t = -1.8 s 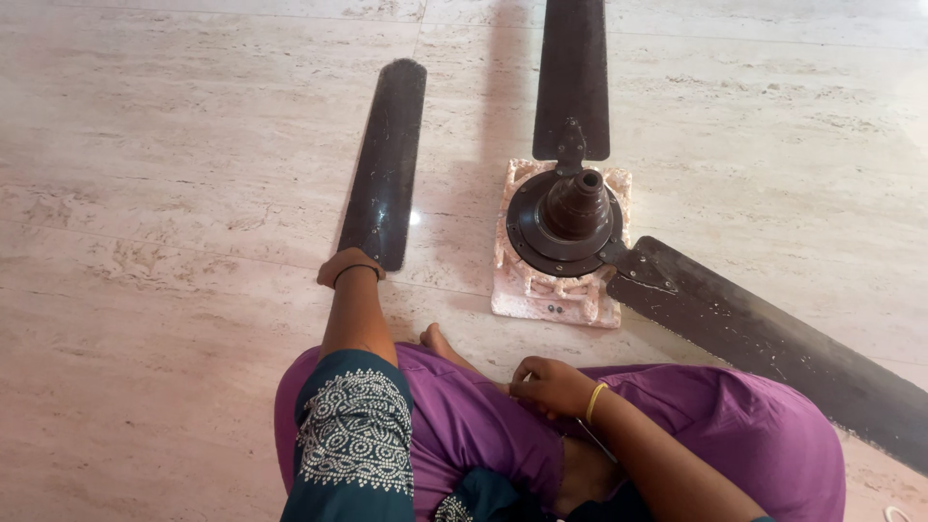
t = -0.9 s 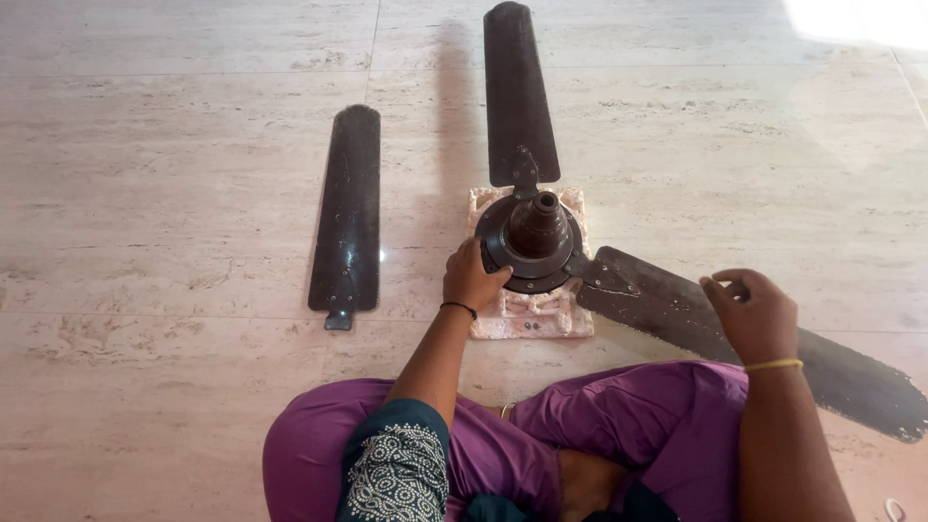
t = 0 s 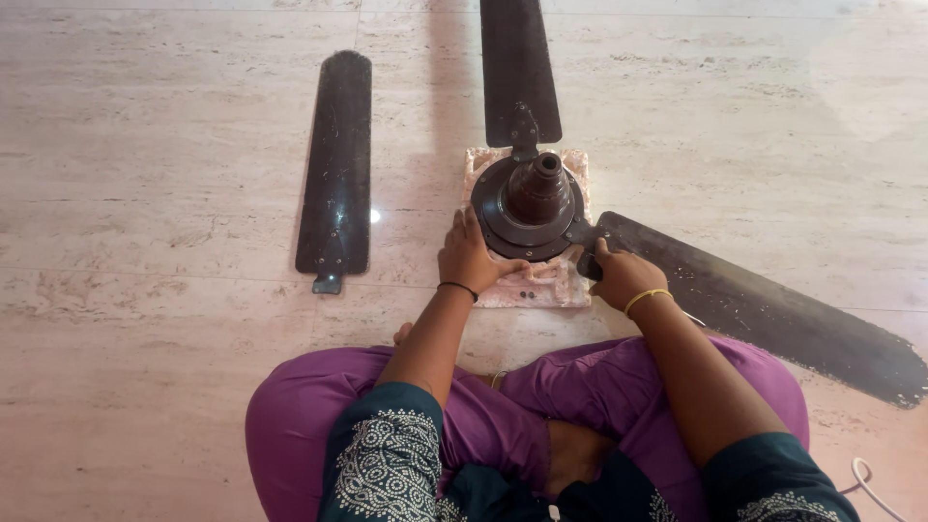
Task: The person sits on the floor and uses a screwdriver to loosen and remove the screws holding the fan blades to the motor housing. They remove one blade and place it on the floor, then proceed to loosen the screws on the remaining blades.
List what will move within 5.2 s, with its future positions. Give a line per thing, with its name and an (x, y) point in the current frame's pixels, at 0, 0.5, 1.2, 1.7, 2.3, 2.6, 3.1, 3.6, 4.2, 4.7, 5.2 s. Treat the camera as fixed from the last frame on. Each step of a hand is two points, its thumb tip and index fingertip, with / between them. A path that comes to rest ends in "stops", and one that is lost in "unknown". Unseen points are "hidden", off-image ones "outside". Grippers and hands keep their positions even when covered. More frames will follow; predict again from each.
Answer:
black-handled screwdriver: (660, 302) hidden hidden hidden (648, 298) (653, 300) (648, 294) (652, 285) (664, 272) (658, 274) (630, 254)
left hand: (522, 267)/(467, 203) (514, 274)/(455, 216) (521, 275)/(485, 250) (558, 340)/(531, 301) (541, 326)/(523, 299) (547, 335)/(526, 291) (539, 337)/(527, 284) (530, 327)/(520, 279) (522, 322)/(518, 283) (531, 329)/(519, 286) (522, 287)/(511, 296)
right hand: (593, 291)/(599, 236) (593, 296)/(607, 228) (602, 283)/(601, 232) (598, 280)/(598, 228) (596, 282)/(597, 232) (599, 280)/(600, 230) (597, 271)/(601, 230) (596, 264)/(594, 224) (602, 264)/(595, 220) (595, 269)/(591, 220) (597, 270)/(617, 226)

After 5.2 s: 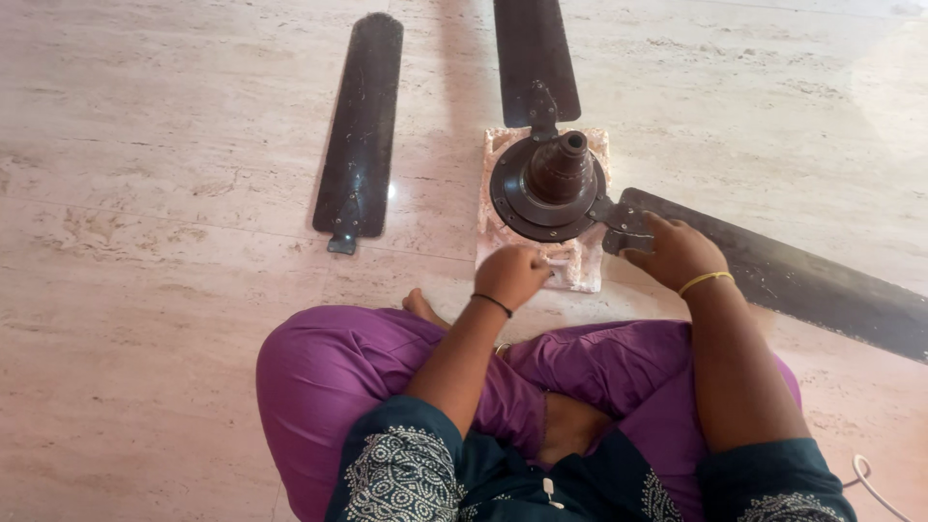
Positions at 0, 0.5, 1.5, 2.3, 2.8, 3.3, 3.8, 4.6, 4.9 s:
brown ceiling fan with two blades: (548, 187) (546, 189) (534, 211) (539, 208) (541, 205) (553, 200) (551, 207) (532, 216) (527, 220)
black-handled screwdriver: (660, 241) (776, 257) (605, 278) (614, 316) (630, 308) (664, 286) (679, 263) (662, 209) (651, 210)
left hand: (546, 268)/(534, 277) (490, 188)/(476, 182) (526, 109)/(509, 125) (529, 109)/(504, 124) (521, 111)/(497, 130) (518, 110)/(490, 132) (488, 127)/(464, 149) (437, 189)/(430, 212) (431, 190)/(421, 209)
right hand: (624, 255)/(648, 212) (732, 245)/(766, 238) (576, 269)/(580, 280) (664, 274)/(655, 277) (674, 267)/(666, 268) (703, 238)/(701, 243) (704, 210)/(705, 215) (660, 147)/(651, 157) (650, 148)/(639, 160)

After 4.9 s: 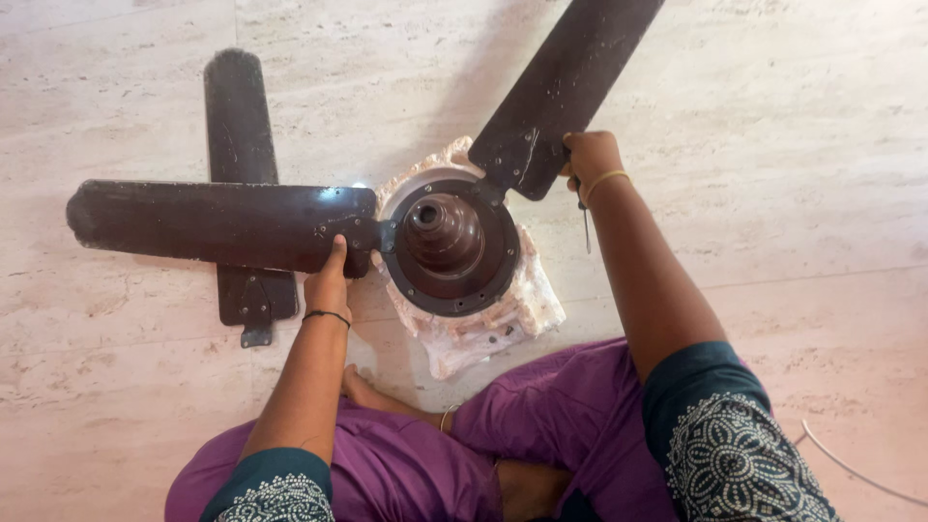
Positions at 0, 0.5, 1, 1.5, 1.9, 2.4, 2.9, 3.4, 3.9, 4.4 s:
brown ceiling fan with two blades: (451, 244) (457, 242) (455, 226) (463, 223) stops
black-handled screwdriver: (583, 203) (593, 225) (602, 274) (516, 400) (523, 370) (515, 367) (503, 360) (484, 364) (485, 373) (476, 363)
left hand: (339, 238)/(341, 252) (338, 238)/(351, 261) (346, 241)/(334, 257) (497, 414)/(496, 403) (507, 384)/(508, 370) (511, 384)/(513, 365) (513, 379)/(485, 372) (510, 375)/(492, 356) (515, 370)/(506, 356) (513, 374)/(493, 357)
right hand: (567, 135)/(559, 150) (563, 151)/(558, 169) (590, 211)/(586, 232) (503, 371)/(508, 383) (518, 322)/(516, 343) (531, 315)/(515, 333) (508, 318)/(496, 323) (482, 354)/(474, 339) (473, 395)/(463, 390) (477, 363)/(470, 360)

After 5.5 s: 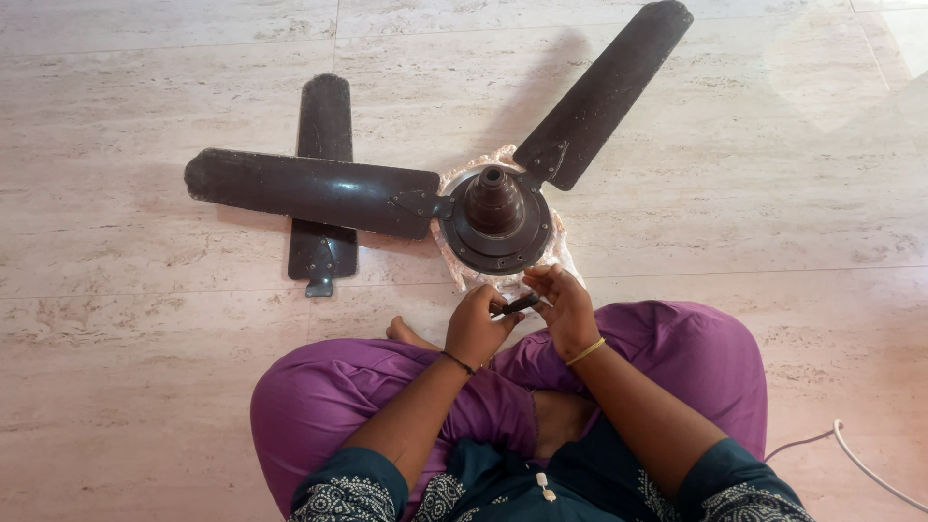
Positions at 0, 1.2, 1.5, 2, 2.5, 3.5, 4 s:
black-handled screwdriver: (510, 307) (463, 175) (465, 178) (471, 177) (470, 179) (413, 287) (417, 283)
left hand: (521, 317)/(501, 304) (465, 184)/(461, 184) (463, 195)/(458, 187) (472, 187)/(470, 183) (469, 190)/(470, 185) (422, 263)/(422, 279) (431, 261)/(428, 271)
right hand: (559, 268)/(537, 268) (531, 299)/(529, 313) (527, 303)/(538, 319) (529, 302)/(535, 316) (532, 300)/(541, 313) (526, 305)/(543, 314) (546, 307)/(560, 316)

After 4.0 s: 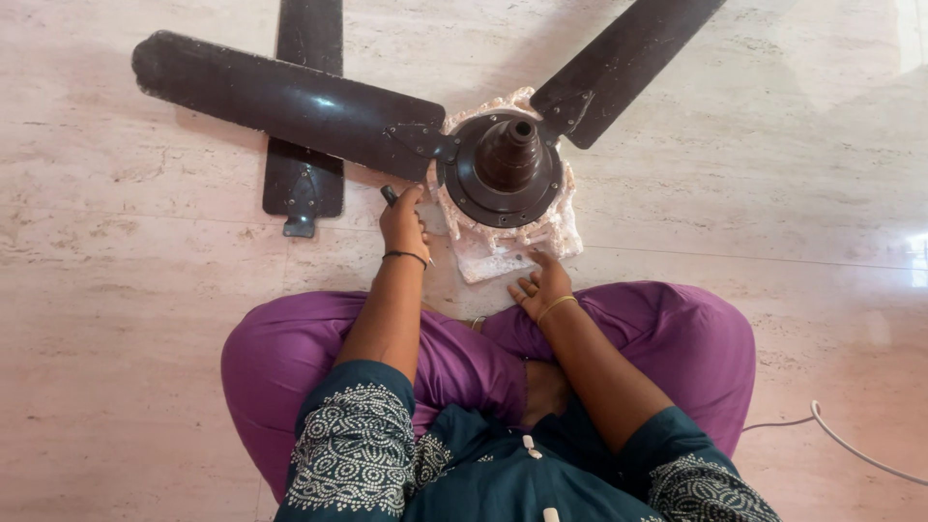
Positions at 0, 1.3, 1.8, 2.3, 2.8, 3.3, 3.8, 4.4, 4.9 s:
black-handled screwdriver: (400, 212) (425, 214) (435, 220) (437, 221) (408, 222) (382, 211) (397, 204) (391, 196) (389, 196)
white foam packing block: (505, 194) (507, 210) (508, 207) (503, 208) (500, 211) (510, 213) stops
left hand: (418, 188)/(414, 199) (451, 208)/(437, 190) (449, 200)/(450, 220) (445, 195)/(443, 214) (414, 198)/(412, 213) (354, 175)/(372, 175) (395, 161)/(391, 170) (391, 152)/(388, 160) (390, 151)/(389, 161)
right hand: (534, 252)/(543, 262) (568, 174)/(561, 171) (570, 172)/(563, 165) (567, 174)/(561, 168) (571, 165)/(568, 170) (610, 135)/(593, 136) (617, 125)/(595, 120) (617, 122)/(599, 115) (610, 125)/(591, 119)

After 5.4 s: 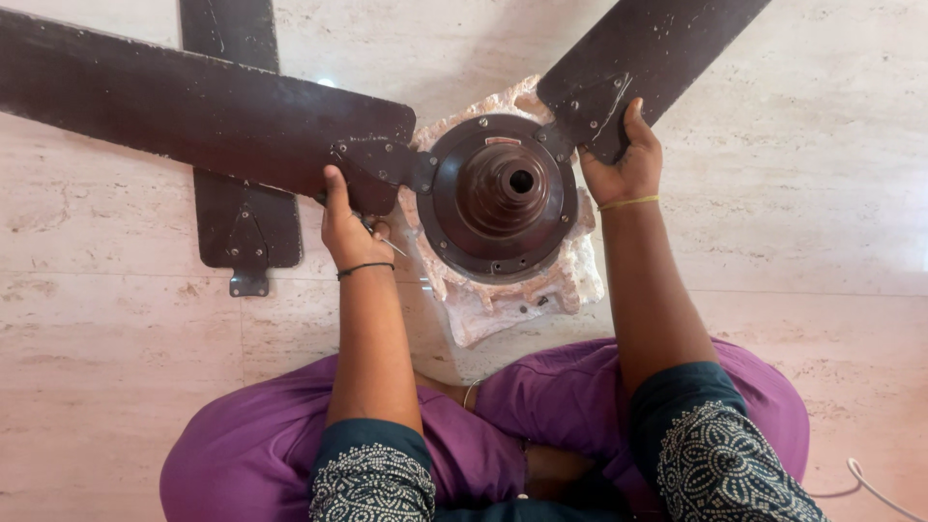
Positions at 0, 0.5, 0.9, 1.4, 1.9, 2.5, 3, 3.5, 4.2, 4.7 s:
brown ceiling fan with two blades: (497, 199) (496, 195) (515, 216) (513, 211) (516, 207) (509, 208) stops
black-handled screwdriver: (361, 222) (415, 198) (465, 231) (493, 278) (514, 315) (517, 291) (525, 294) (518, 305) (517, 315) (510, 308)
left hand: (330, 170)/(348, 173) (438, 162)/(422, 155) (559, 227)/(487, 172) (538, 263)/(456, 212) (499, 285)/(512, 277) (493, 270)/(507, 255) (502, 268)/(509, 262) (498, 277)/(503, 264) (495, 285)/(506, 263) (491, 279)/(508, 261)
right hand: (641, 100)/(615, 91) (663, 147)/(645, 145) (591, 315)/(612, 276) (556, 310)/(592, 298) (557, 306)/(593, 294) (556, 309)/(590, 302) (558, 308)/(562, 300) (552, 288)/(584, 287) (552, 283)/(581, 279) (552, 281)/(581, 272)

